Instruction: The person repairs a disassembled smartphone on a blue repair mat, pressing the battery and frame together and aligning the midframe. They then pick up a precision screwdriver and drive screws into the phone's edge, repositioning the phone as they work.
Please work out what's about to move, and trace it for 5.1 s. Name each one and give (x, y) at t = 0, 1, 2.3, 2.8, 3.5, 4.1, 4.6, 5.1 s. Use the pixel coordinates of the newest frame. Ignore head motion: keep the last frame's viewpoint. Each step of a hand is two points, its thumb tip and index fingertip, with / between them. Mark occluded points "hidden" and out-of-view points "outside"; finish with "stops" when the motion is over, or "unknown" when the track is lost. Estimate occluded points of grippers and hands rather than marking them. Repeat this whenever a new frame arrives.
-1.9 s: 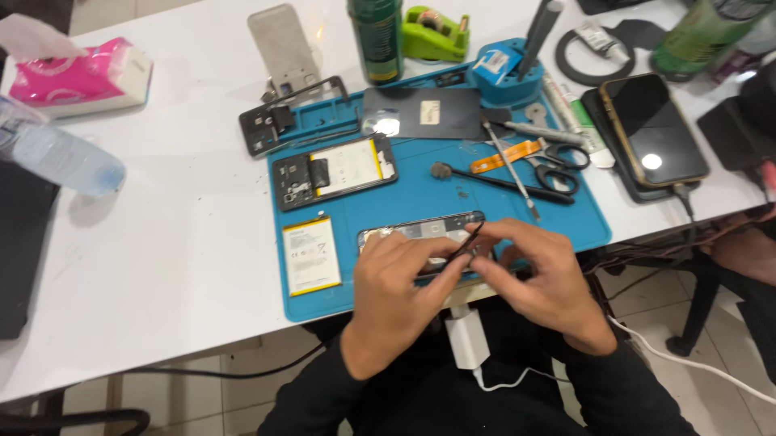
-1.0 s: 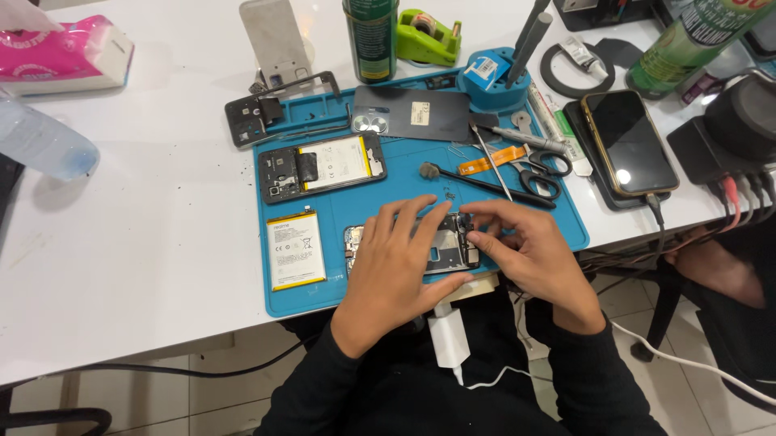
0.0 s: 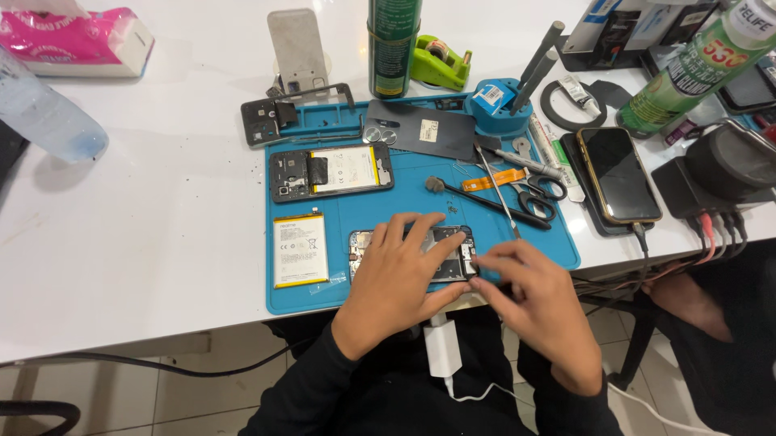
left hand: (467, 289)/(459, 232) (466, 292)/(468, 239) (473, 300)/(473, 250) stops
right hand: (478, 283)/(477, 257) (472, 287)/(472, 268) (474, 285)/(478, 273) (492, 255)/(500, 249) (479, 279)/(488, 275) (483, 282)/(487, 265) stops

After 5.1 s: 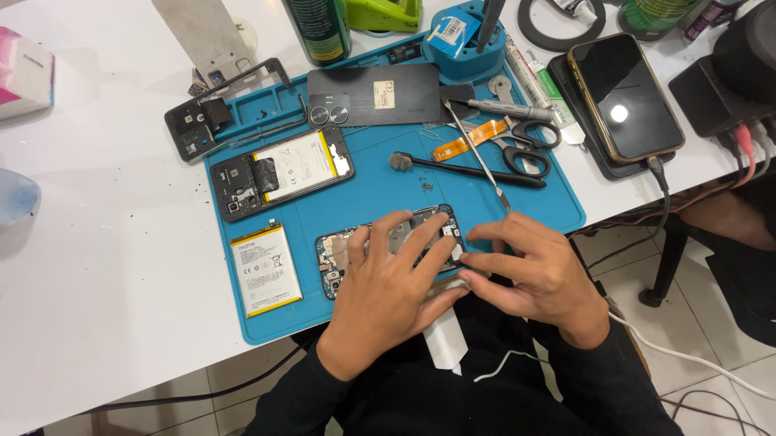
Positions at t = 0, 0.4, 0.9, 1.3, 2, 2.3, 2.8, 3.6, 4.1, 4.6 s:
white phone battery with yellow edges: (266, 270) (266, 270) (266, 270) (266, 270) (266, 270) (266, 270) (266, 270) (258, 274) (408, 264) (407, 253)
left hand: (460, 294)/(449, 242) (462, 298)/(451, 242) (461, 303)/(444, 240) (464, 298)/(444, 243) (465, 304)/(454, 257) (467, 326)/(454, 270) (326, 298)/(280, 239) (251, 280)/(222, 279) (391, 258)/(360, 217) (376, 318)/(333, 232)
right hand: (464, 277)/(469, 260) (465, 272)/(469, 258) (460, 268)/(468, 256) (466, 244)/(470, 235) (475, 241)/(476, 237) (477, 241)/(478, 237) (483, 243)/(483, 241) (482, 243)/(482, 243) (416, 298)/(408, 254) (423, 291)/(413, 253)

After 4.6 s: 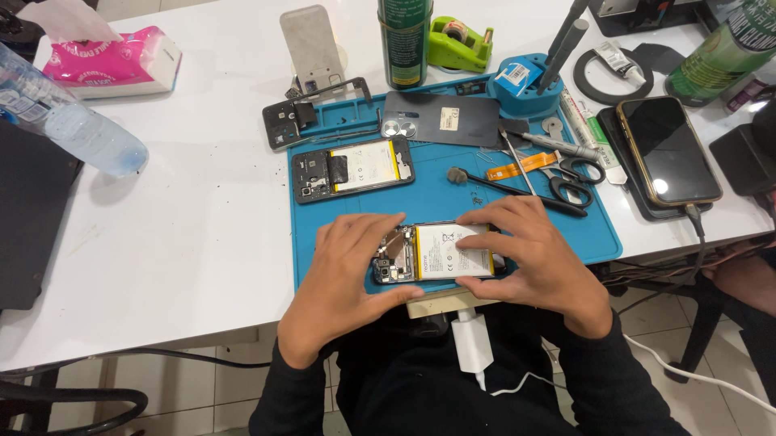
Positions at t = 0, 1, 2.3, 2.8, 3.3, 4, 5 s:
left hand: (422, 299)/(397, 218) (421, 285)/(403, 225) (430, 283)/(401, 238) (448, 295)/(409, 236) (503, 292)/(490, 240) (501, 285)/(493, 229) (500, 292)/(486, 230)
right hand: (465, 285)/(463, 248) (460, 283)/(453, 247) (481, 272)/(481, 252) (504, 275)/(516, 261) (503, 284)/(509, 269) (502, 275)/(508, 264) (503, 241)/(495, 221)

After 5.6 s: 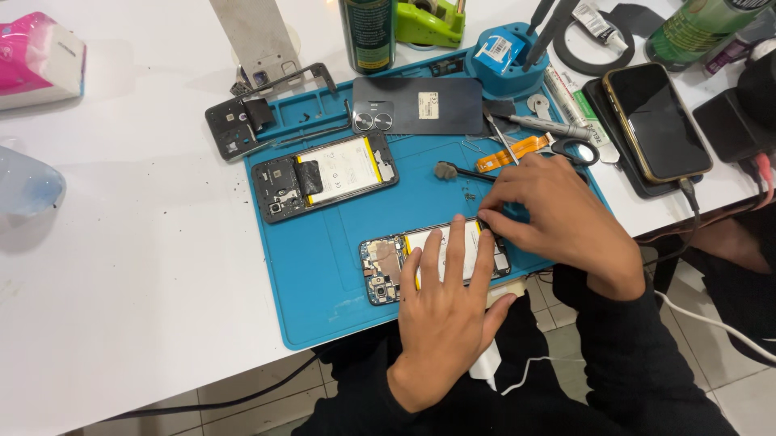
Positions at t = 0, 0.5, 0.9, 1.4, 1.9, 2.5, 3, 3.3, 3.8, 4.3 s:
left hand: (511, 297)/(485, 234) (507, 299)/(481, 236) (508, 301)/(483, 241) (507, 300)/(485, 245) (505, 301)/(483, 248) (505, 304)/(483, 249) (504, 303)/(480, 251) (511, 325)/(482, 260) (408, 286)/(355, 238) (405, 286)/(366, 249)
right hand: (488, 221)/(491, 212) (483, 219)/(485, 209) (470, 224)/(475, 212) (464, 226)/(467, 214) (442, 232)/(447, 219) (428, 235)/(434, 221) (402, 243)/(411, 229) (401, 246)/(405, 233) (408, 249)/(402, 230) (411, 261)/(393, 246)

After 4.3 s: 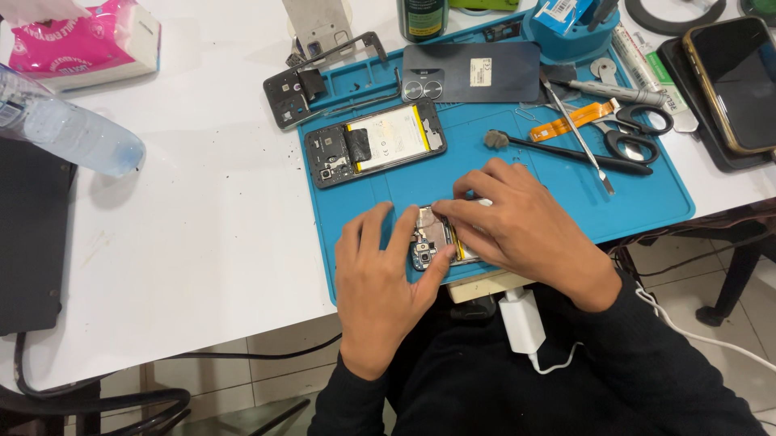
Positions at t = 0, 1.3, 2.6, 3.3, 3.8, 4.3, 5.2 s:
open smartphone chassis with exposed circuit board: (467, 235) (469, 237) (480, 233) stops
left hand: (449, 249)/(411, 211) (442, 247)/(425, 208) (453, 246)/(445, 201) (457, 242)/(442, 205) (455, 240)/(440, 205) stops
right hand: (456, 226)/(439, 209) (457, 222)/(442, 200) (486, 215)/(473, 202) (532, 184)/(529, 175) (527, 187)/(528, 170) (506, 193)/(514, 173) (456, 205)/(466, 190)

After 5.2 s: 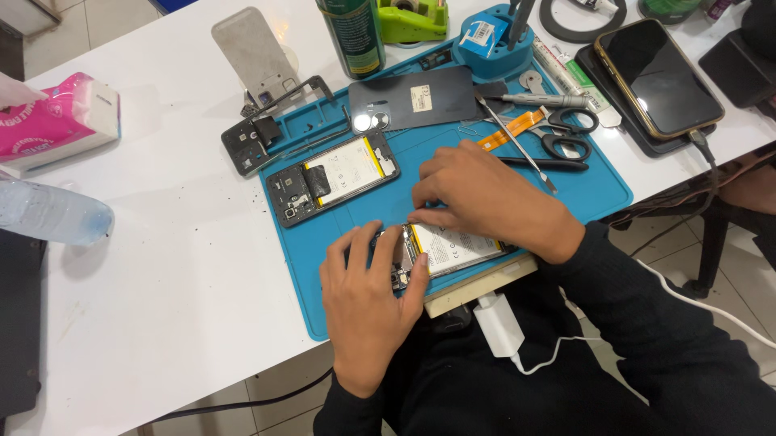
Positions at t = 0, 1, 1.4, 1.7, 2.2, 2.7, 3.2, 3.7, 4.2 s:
left hand: (421, 256)/(395, 231) (419, 259)/(386, 232) (413, 258)/(382, 236) (411, 257)/(370, 234) (409, 256)/(373, 236) (408, 256)/(379, 236) (407, 257)/(385, 234) (410, 257)/(391, 234) (412, 257)/(394, 231)
right hand: (415, 225)/(423, 209) (409, 227)/(410, 214) (402, 228)/(407, 216) (397, 232)/(406, 218) (395, 231)/(404, 216) (394, 234)/(405, 217) (394, 232)/(405, 217) (451, 206)/(447, 194) (445, 207)/(443, 196)

